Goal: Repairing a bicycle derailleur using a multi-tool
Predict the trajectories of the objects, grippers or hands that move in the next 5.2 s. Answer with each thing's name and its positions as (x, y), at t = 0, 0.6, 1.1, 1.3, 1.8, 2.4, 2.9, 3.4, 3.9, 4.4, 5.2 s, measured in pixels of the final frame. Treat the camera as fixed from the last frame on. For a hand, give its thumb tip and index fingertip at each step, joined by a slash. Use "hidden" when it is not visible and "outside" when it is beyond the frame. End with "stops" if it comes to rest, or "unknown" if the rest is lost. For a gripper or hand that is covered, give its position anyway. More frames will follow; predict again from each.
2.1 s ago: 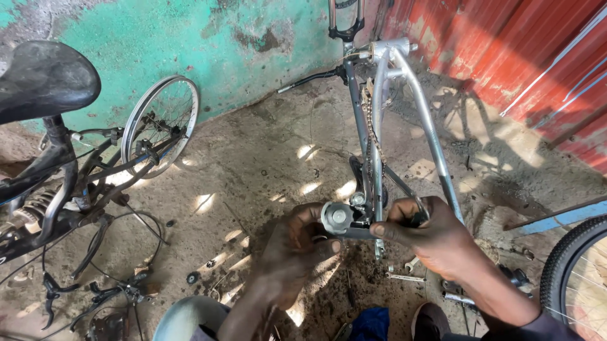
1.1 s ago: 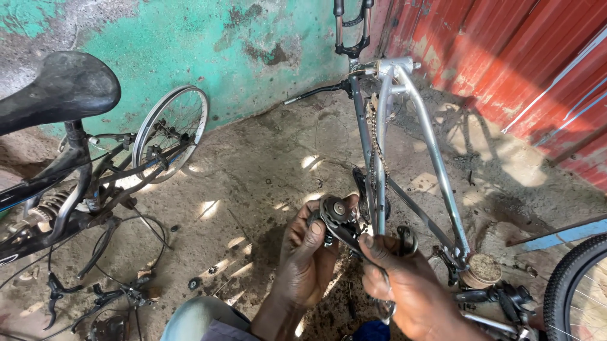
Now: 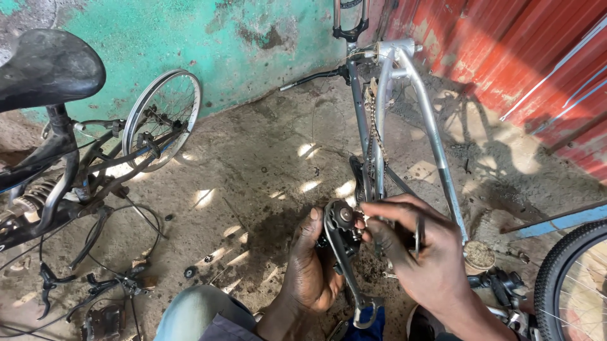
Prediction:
black rear derailleur: (343, 242) (355, 247) (346, 242) (344, 239) (345, 239) (344, 238) (342, 241) (341, 244) (344, 243) (343, 244) (345, 252)
dark metal derailleur cage plate: (417, 237) (402, 217) (399, 220) (377, 218) (358, 225) (352, 222) (358, 223) (356, 222) (356, 222) (359, 217) (395, 186)
left hand: (316, 213)/(343, 214) (331, 213)/(365, 218) (321, 208)/(347, 208) (322, 210)/(344, 208) (324, 213)/(342, 207) (319, 209)/(344, 208) (323, 212)/(341, 209) (323, 211)/(342, 209) (325, 209)/(352, 224) (321, 211)/(348, 216) (332, 209)/(360, 216)
right hand: (375, 230)/(367, 209) (362, 233)/(369, 224) (397, 245)/(390, 203) (377, 242)/(372, 206) (360, 247)/(356, 226) (358, 241)/(356, 212) (369, 239)/(355, 212) (358, 241)/(357, 216) (357, 248)/(359, 218) (359, 241)/(356, 217) (367, 242)/(364, 227)

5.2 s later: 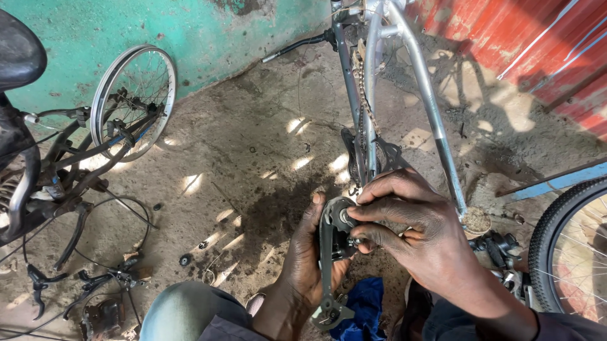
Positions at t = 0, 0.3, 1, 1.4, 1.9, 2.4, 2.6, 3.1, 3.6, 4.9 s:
black rear derailleur: (334, 242) (334, 249) (337, 242) (340, 237) (336, 217) (343, 218) (341, 217) (349, 218) (355, 215) (344, 227)
dark metal derailleur cage plate: (383, 167) (379, 163) (387, 174) (372, 193) (356, 213) (367, 217) stops
left hand: (316, 197)/(347, 202) (325, 198)/(357, 206) (311, 199)/(347, 203) (316, 204)/(345, 213) (347, 217)/(345, 211) (362, 217)/(348, 214) (362, 215)/(347, 212) (364, 220)/(354, 212) (365, 214)/(356, 208) (362, 238)/(351, 220)
right hand: (355, 233)/(351, 216) (372, 236)/(355, 225) (353, 234)/(355, 212) (352, 235)/(358, 212) (362, 227)/(360, 213) (374, 221)/(364, 215) (373, 226)/(363, 218) (376, 219)/(366, 222) (373, 210)/(372, 225) (386, 225)/(376, 209)

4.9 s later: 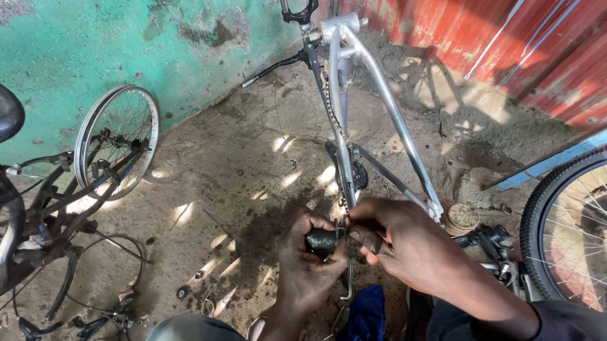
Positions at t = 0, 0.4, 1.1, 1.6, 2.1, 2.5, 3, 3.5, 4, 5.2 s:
black rear derailleur: (326, 244) (329, 241) (334, 249) (334, 247) (324, 241) (317, 241) (296, 233) (285, 220) (333, 248) (281, 217)
dark metal derailleur cage plate: (347, 231) (364, 233) (357, 207) (355, 189) (345, 191) (342, 208) (318, 233) (313, 250) (372, 207) (308, 249)
left hand: (345, 253)/(331, 237) (352, 252)/(339, 236) (343, 249)/(335, 240) (323, 235)/(324, 230) (309, 226)/(311, 221) (297, 224)/(301, 213) (275, 214)/(279, 208) (289, 207)/(287, 209) (348, 256)/(340, 248) (289, 209)/(283, 206)
right hand: (367, 237)/(354, 223) (363, 235)/(351, 235) (357, 232)/(355, 220) (351, 214)/(357, 183) (342, 234)/(330, 198) (352, 234)/(340, 213) (336, 260)/(341, 244) (314, 330)/(311, 232) (378, 179)/(371, 170) (323, 314)/(330, 291)

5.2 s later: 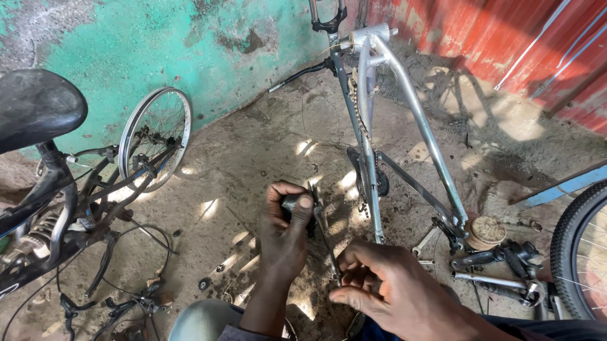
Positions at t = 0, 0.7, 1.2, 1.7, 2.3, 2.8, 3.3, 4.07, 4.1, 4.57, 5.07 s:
black rear derailleur: (303, 208) (355, 241) (309, 226) (306, 227) (304, 218) (300, 211) (317, 200) (327, 234) (329, 237) (380, 279) (389, 307)
dark metal derailleur cage plate: (327, 241) (393, 215) (333, 196) (332, 208) (320, 233) (315, 228) (335, 225) (328, 267) (330, 270) (354, 307) (346, 289)
left hand: (311, 201)/(306, 199) (369, 246)/(360, 239) (298, 204)/(295, 205) (289, 194)/(299, 194) (284, 187)/(294, 199) (282, 185)/(290, 194) (297, 194)/(290, 174) (305, 220)/(334, 212) (304, 224)/(334, 216) (352, 264)/(359, 256) (335, 269)/(362, 288)
right hand: (339, 302)/(346, 280) (411, 170)/(403, 165) (364, 215)/(370, 194) (369, 223)/(357, 195) (338, 263)/(335, 247) (333, 277)/(326, 243) (353, 244)/(342, 219) (356, 269)/(354, 260) (363, 257)/(359, 252) (381, 310)/(392, 251) (374, 335)/(398, 286)

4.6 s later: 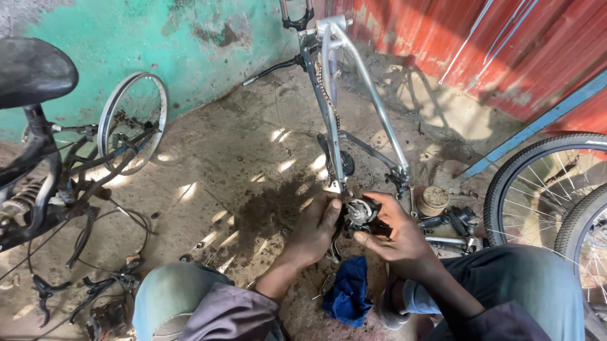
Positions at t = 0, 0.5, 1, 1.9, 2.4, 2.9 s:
black rear derailleur: (357, 216) (364, 242) (330, 245) (299, 228) (304, 218) (310, 205)
dark metal derailleur cage plate: (336, 241) (328, 240) (323, 239) (280, 215) (298, 209) (314, 191)
left hand: (334, 203)/(339, 202) (318, 227)/(341, 243) (314, 225)/(316, 227) (293, 214)/(299, 213) (319, 219)/(310, 218) (329, 218)/(299, 198)
right hand: (358, 241)/(365, 195) (352, 265)/(371, 226) (354, 274)/(354, 239) (338, 240)/(338, 242) (331, 307)/(324, 296) (306, 314)/(299, 300)

